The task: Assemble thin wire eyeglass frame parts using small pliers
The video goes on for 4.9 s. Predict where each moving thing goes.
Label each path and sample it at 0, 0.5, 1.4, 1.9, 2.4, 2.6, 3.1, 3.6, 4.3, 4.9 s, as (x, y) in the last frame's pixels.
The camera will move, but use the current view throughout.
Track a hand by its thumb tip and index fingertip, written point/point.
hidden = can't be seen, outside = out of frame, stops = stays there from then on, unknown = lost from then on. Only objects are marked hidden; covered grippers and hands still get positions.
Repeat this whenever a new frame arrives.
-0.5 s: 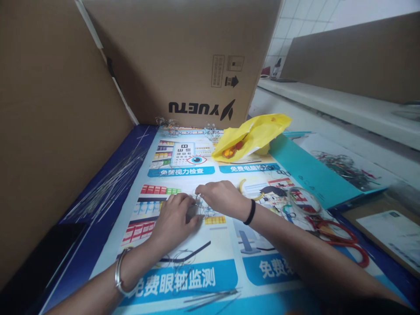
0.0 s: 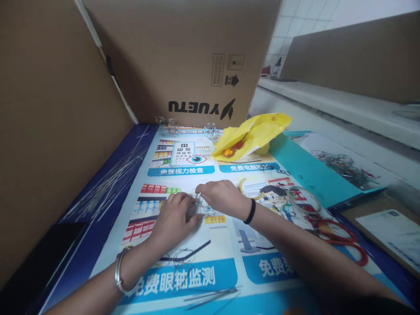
left hand: (198, 214)/(197, 201) (198, 213)/(197, 202) (196, 214)/(200, 212) (197, 213)/(207, 209) (198, 215)/(211, 210) (194, 214)/(209, 209) (194, 214)/(208, 208) (196, 213)/(208, 209) (197, 214)/(209, 209) (203, 222)/(212, 218)
right hand: (206, 193)/(198, 192) (206, 193)/(198, 192) (205, 194)/(199, 192) (206, 194)/(198, 192) (208, 195)/(198, 192) (210, 196)/(199, 192) (210, 196)/(200, 194) (210, 195)/(199, 192) (211, 195)/(200, 191) (215, 201)/(204, 194)

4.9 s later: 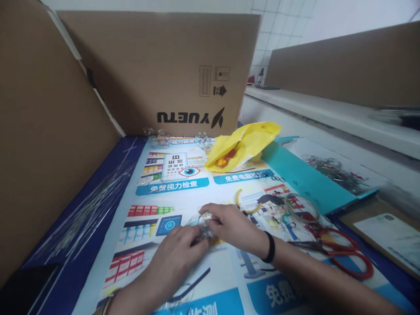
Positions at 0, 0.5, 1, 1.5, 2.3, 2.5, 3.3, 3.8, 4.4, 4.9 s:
thin silver wire frame assembly: (204, 225) (203, 241) (203, 248) (205, 250) (201, 228) (195, 224) (196, 225) (197, 224) stops
left hand: (200, 246)/(209, 240) (209, 271)/(217, 260) (212, 285)/(222, 279) (192, 241)/(210, 239) (192, 219)/(195, 206) (190, 223)/(186, 205) (190, 228)/(191, 216) (188, 229)/(192, 219) (184, 240)/(190, 216) (185, 238)/(188, 212)
right hand: (212, 221)/(199, 213) (218, 241)/(203, 234) (217, 265)/(204, 250) (217, 267)/(205, 254) (214, 224)/(198, 218) (206, 217)/(193, 210) (203, 217)/(193, 209) (203, 216)/(196, 208) (205, 213)/(199, 206) (206, 214)/(200, 207)

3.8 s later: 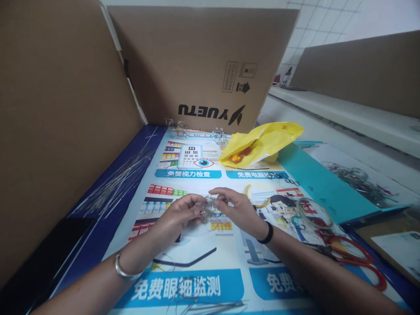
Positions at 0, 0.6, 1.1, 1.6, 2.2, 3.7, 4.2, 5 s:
thin silver wire frame assembly: (210, 207) (211, 206) (210, 205) (208, 207) (207, 209) (211, 219) (211, 221) (214, 223)
left hand: (203, 209)/(206, 202) (198, 218)/(205, 199) (199, 216)/(203, 195) (208, 217)/(206, 196) (207, 212)/(207, 205) (205, 225)/(210, 211) (204, 225)/(211, 213) (209, 227)/(214, 216)
right hand: (216, 201)/(210, 194) (218, 199)/(213, 192) (219, 200)/(214, 193) (217, 206)/(210, 200) (215, 208)/(208, 202) (226, 220)/(218, 210) (226, 220)/(217, 212) (225, 220)/(216, 216)

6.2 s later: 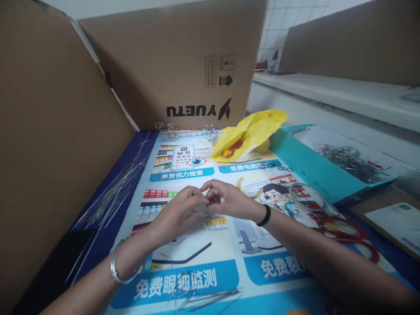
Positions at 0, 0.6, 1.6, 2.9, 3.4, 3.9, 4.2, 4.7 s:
thin silver wire frame assembly: (209, 206) (207, 141) (196, 153) (202, 156) (206, 153) (206, 153) (203, 153) (202, 154)
left hand: (199, 211)/(211, 206) (202, 145)/(210, 145) (195, 146)/(196, 142) (203, 157)/(203, 149) (199, 157)/(205, 150) (199, 154)/(209, 148) (192, 155)/(204, 142) (193, 157)/(192, 152)
right hand: (210, 209)/(201, 195) (202, 141)/(201, 138) (197, 144)/(196, 143) (204, 161)/(204, 154) (212, 162)/(209, 153) (211, 164)/(205, 159) (211, 163)/(207, 158) (213, 151)/(212, 149)

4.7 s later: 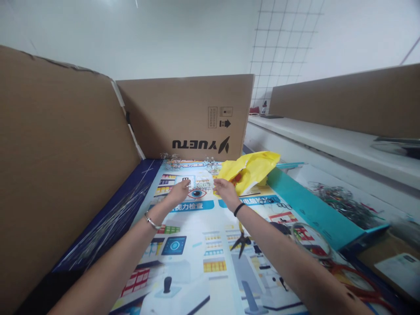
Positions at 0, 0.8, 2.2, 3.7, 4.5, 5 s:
thin silver wire frame assembly: (203, 186) (203, 187) (204, 189) (203, 188) (203, 190) (167, 192)
right hand: (214, 184)/(212, 182) (209, 175)/(204, 180) (209, 181)/(204, 183) (214, 187)/(213, 188) (209, 194)/(208, 187) (192, 241)/(187, 239)

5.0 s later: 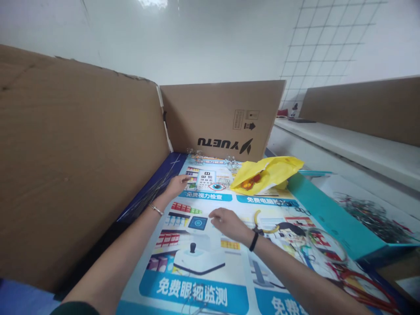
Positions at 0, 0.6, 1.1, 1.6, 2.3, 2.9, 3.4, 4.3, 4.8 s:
thin silver wire frame assembly: (194, 181) (207, 209) (214, 222) (213, 225) (207, 213) (211, 216) (209, 217) (206, 218) (207, 221)
small yellow-handled pliers: (258, 228) (258, 228) (258, 228) (258, 228) (258, 228) (258, 228) (258, 228) (242, 224) (228, 229)
left hand: (192, 181)/(192, 176) (199, 219)/(203, 216) (200, 229)/(210, 227) (207, 223)/(207, 226) (198, 206)/(200, 207) (197, 204)/(200, 206) (197, 204)/(200, 205) (195, 200)/(199, 200) (200, 224)/(201, 222)
right hand: (214, 221)/(210, 219) (221, 226)/(216, 230) (228, 225)/(219, 222) (222, 224)/(219, 225) (212, 205)/(214, 210) (231, 204)/(227, 203) (271, 225)/(251, 214) (242, 226)/(250, 225) (228, 233)/(234, 226)

